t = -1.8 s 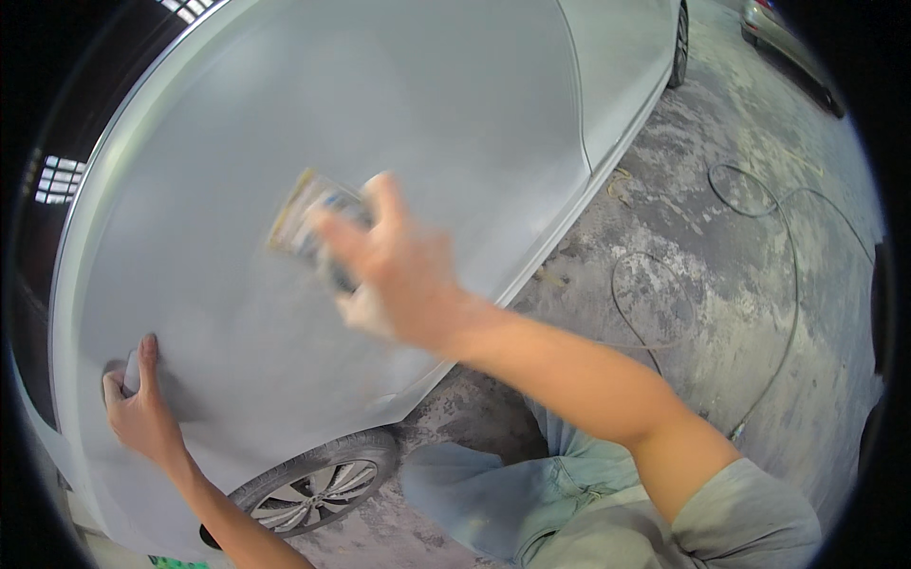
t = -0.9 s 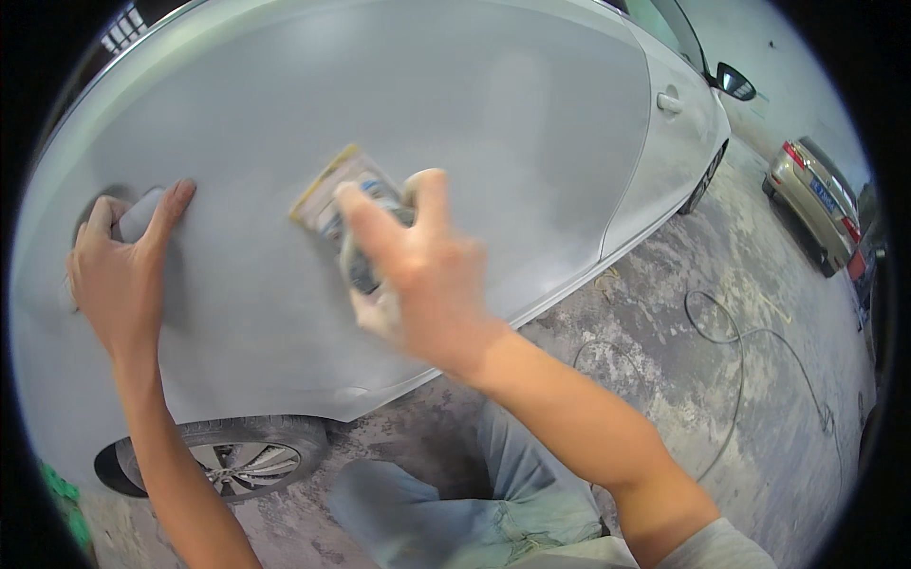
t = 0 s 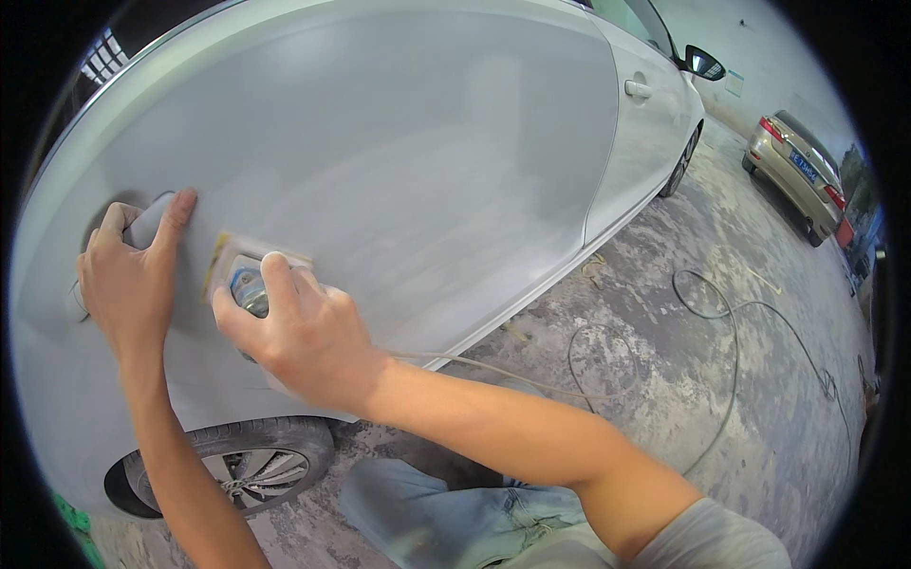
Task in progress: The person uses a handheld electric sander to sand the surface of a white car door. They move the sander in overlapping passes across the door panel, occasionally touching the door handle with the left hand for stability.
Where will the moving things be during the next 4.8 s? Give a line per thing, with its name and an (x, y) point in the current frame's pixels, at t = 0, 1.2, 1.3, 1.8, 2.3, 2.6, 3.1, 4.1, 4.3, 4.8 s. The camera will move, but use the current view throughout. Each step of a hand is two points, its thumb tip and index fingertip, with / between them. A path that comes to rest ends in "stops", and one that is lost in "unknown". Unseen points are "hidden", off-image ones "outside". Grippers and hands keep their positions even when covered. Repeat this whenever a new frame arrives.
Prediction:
handheld sander with yellow pad: (258, 284) (470, 153) (383, 177) (399, 174) (292, 199) (344, 166) (439, 136) (493, 105) (355, 163) (472, 143)
left hand: (185, 198)/(138, 233) (160, 189)/(141, 228) (158, 189)/(140, 230) (165, 189)/(150, 224) (158, 192)/(143, 222) (152, 188)/(141, 224) (152, 192)/(137, 235) (182, 210)/(132, 246) (161, 198)/(135, 247) (148, 200)/(140, 238)
right hand: (266, 318)/(221, 279) (451, 168)/(477, 115) (383, 208)/(394, 142) (400, 204)/(403, 137) (315, 241)/(297, 184) (353, 205)/(354, 145) (433, 169)/(456, 119) (478, 123)/(504, 86) (348, 221)/(354, 155) (455, 165)/(486, 115)

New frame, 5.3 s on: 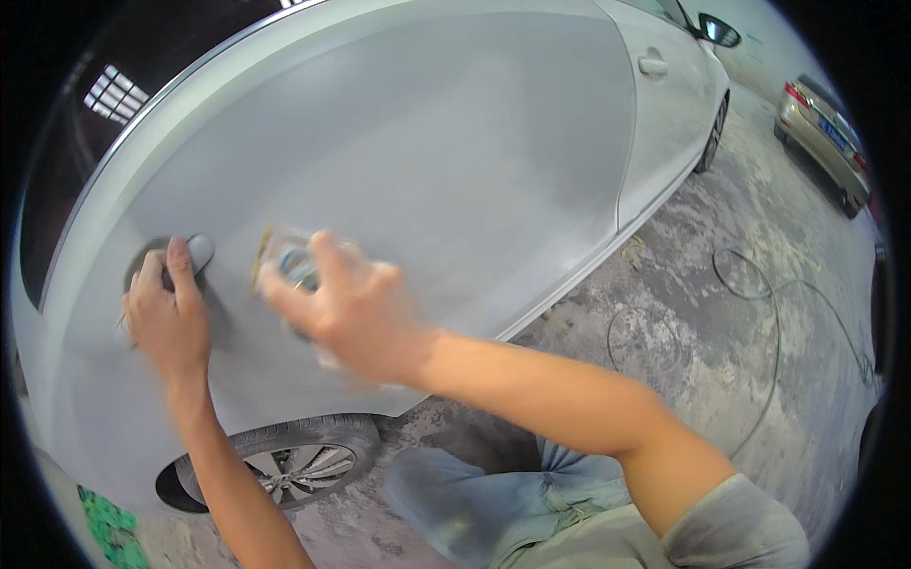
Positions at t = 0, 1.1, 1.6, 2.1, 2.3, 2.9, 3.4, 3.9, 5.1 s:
handheld sander with yellow pad: (293, 269) (368, 105) (388, 82) (466, 50) (445, 49) (447, 67) (374, 106) (260, 208) (249, 181)
left hand: (178, 240)/(177, 262) (215, 244)/(173, 278) (209, 240)/(165, 275) (193, 257)/(159, 303) (188, 269)/(152, 315) (191, 265)/(153, 312) (218, 269)/(176, 275) (209, 272)/(180, 260) (214, 274)/(181, 252)
right hand: (314, 312)/(264, 264) (379, 139)/(391, 82) (395, 116)/(421, 65) (480, 83)/(490, 44) (450, 90)/(466, 38) (458, 112)/(463, 61) (382, 140)/(392, 77) (269, 237)/(266, 173) (252, 211)/(264, 148)

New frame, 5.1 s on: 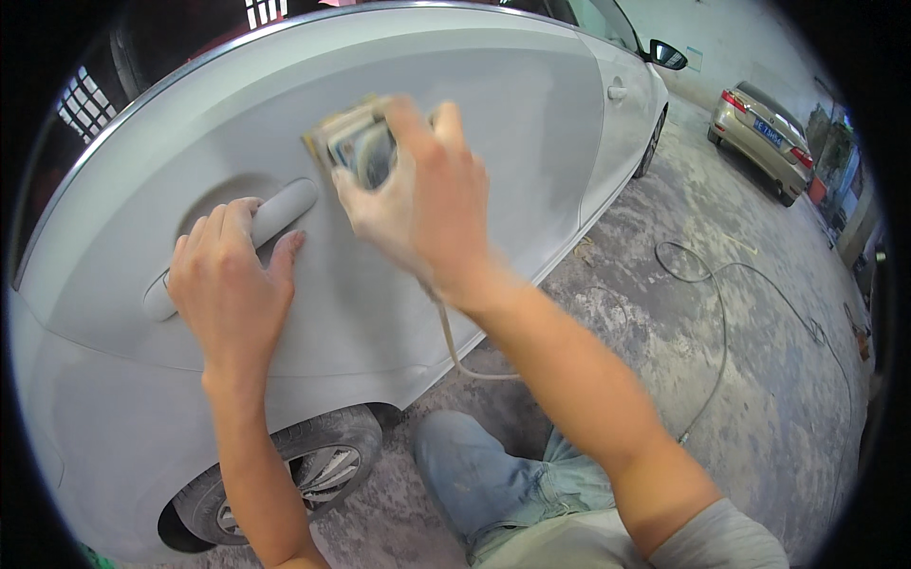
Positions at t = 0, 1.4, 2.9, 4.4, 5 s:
handheld sander with yellow pad: (359, 147) (412, 112) (408, 189) (339, 137) (323, 132)
left hand: (284, 238)/(252, 209) (276, 235)/(227, 223) (275, 237)/(234, 234) (290, 234)/(252, 222) (293, 232)/(239, 206)
right hand: (353, 175)/(383, 120) (408, 130)/(441, 94) (431, 216)/(406, 183) (378, 170)/(347, 117) (370, 152)/(307, 116)

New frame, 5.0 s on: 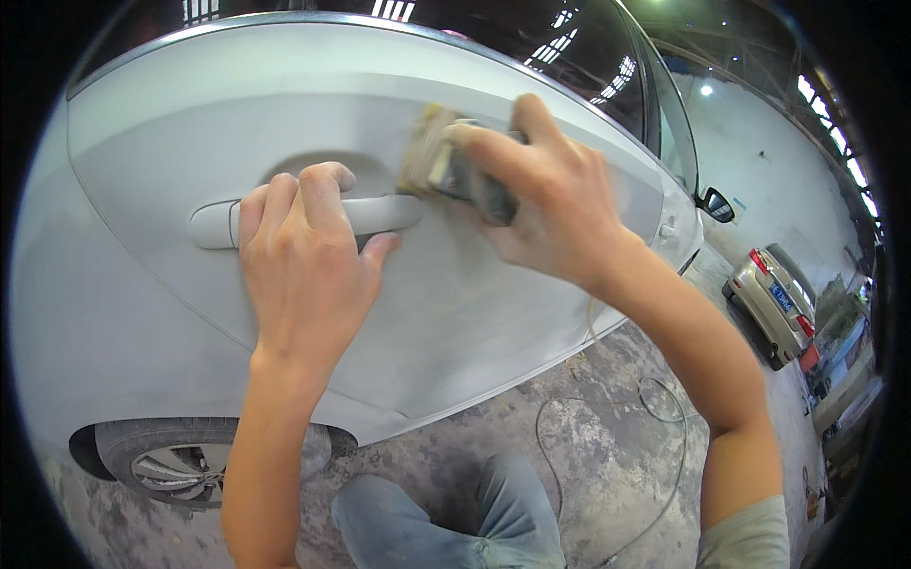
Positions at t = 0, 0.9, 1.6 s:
handheld sander with yellow pad: (455, 162) (407, 134) (426, 126)
left hand: (371, 237)/(346, 182) (376, 237)/(350, 205) (378, 240)/(352, 233)
right hand: (481, 203)/(456, 140) (436, 170)/(422, 122) (447, 158)/(437, 102)

